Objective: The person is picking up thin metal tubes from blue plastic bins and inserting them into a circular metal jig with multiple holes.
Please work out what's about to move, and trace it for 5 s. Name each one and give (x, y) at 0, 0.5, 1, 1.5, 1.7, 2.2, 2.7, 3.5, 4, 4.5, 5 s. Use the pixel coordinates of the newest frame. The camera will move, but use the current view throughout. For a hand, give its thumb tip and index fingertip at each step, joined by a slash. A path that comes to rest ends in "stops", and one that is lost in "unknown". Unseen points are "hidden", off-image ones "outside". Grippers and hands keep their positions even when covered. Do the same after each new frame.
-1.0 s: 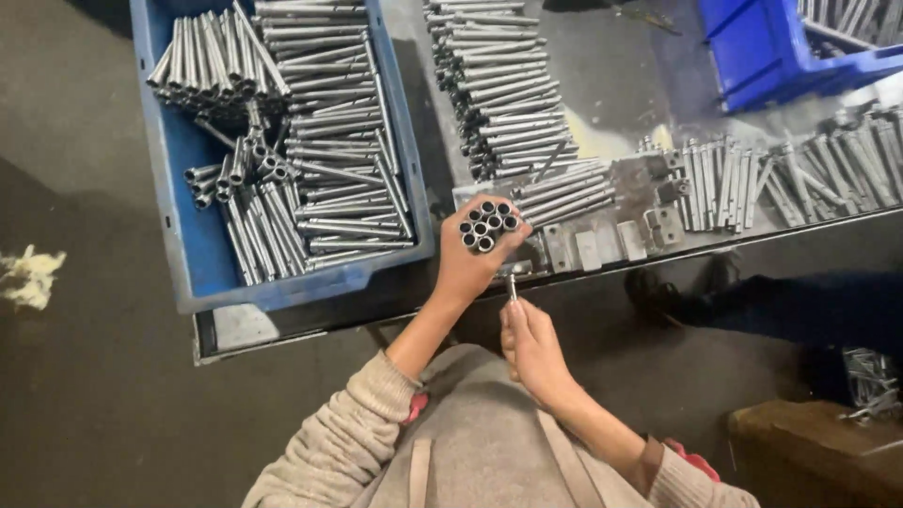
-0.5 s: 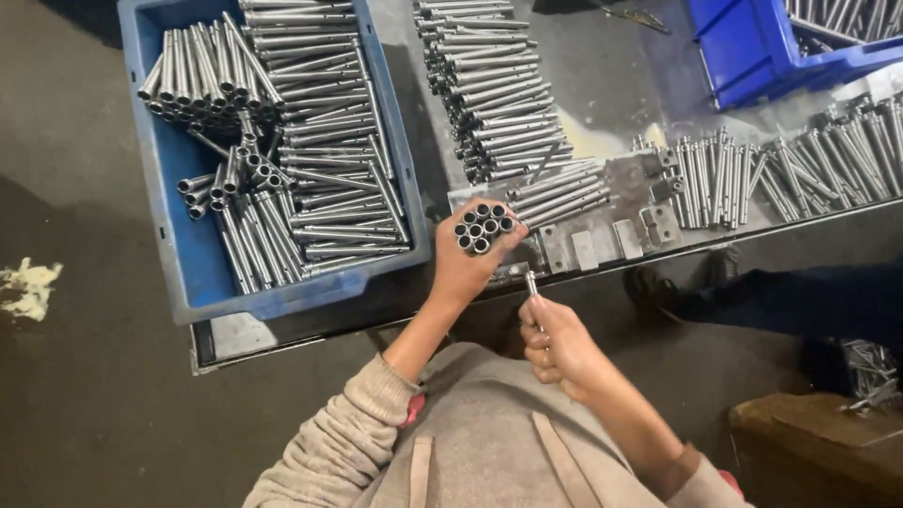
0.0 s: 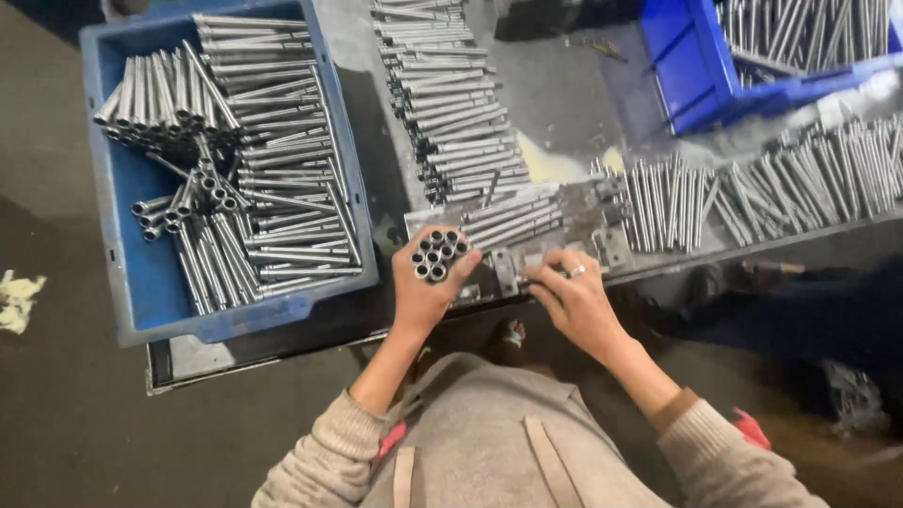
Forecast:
bundle of metal tubes: (439, 255) (428, 256) (427, 267) (414, 261) (413, 258) (416, 258) (427, 261) (434, 259) (439, 268) (417, 261) (420, 264)
thin metal tube: (553, 279) (555, 286) (716, 207) hidden hidden hidden hidden hidden hidden hidden hidden
thin metal tube: hidden hidden hidden (517, 266) (463, 341) (461, 339) (490, 348) (549, 275) (680, 208) hidden hidden
left hand: (480, 250)/(464, 244) (474, 246)/(457, 241) (468, 247)/(457, 245) (454, 249)/(446, 244) (449, 247)/(444, 242) (454, 254)/(447, 245) (465, 259)/(455, 249) (471, 248)/(464, 240) (483, 257)/(469, 245) (457, 244)/(449, 244) (457, 247)/(451, 248)
right hand: (531, 282)/(528, 275) (524, 289)/(533, 285) (679, 199)/(707, 182) (499, 261)/(488, 283) (462, 323)/(448, 343) (457, 316)/(446, 340) (477, 307)/(468, 333) (525, 290)/(528, 284) (640, 202)/(680, 174) (468, 314)/(452, 335) (456, 314)/(448, 337)

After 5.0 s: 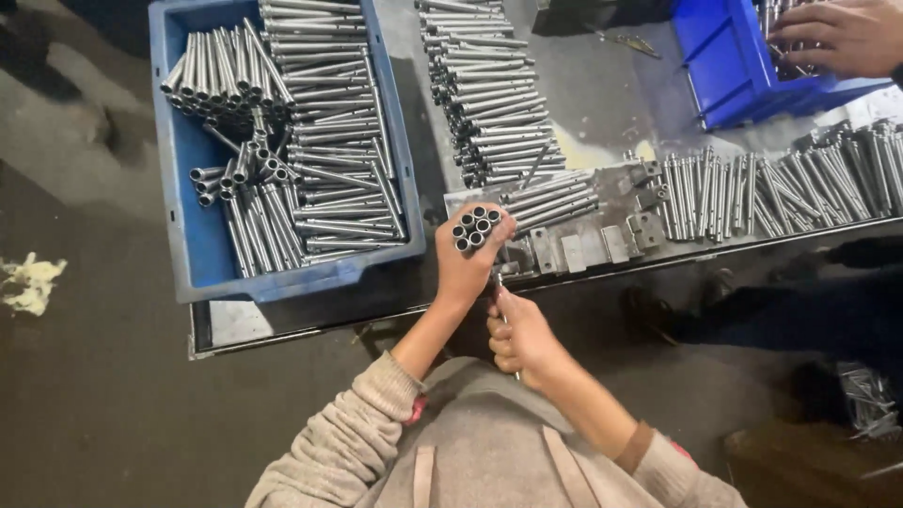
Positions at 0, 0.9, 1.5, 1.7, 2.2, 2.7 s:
thin metal tube: (508, 327) (505, 109) hidden hidden hidden hidden
thin metal tube: hidden hidden (534, 304) (503, 327) stops
right hand: (499, 286)/(490, 309) (501, 119)/(489, 99) (530, 273)/(514, 293) (497, 287)/(489, 317) (499, 279)/(495, 308) (497, 285)/(501, 316)

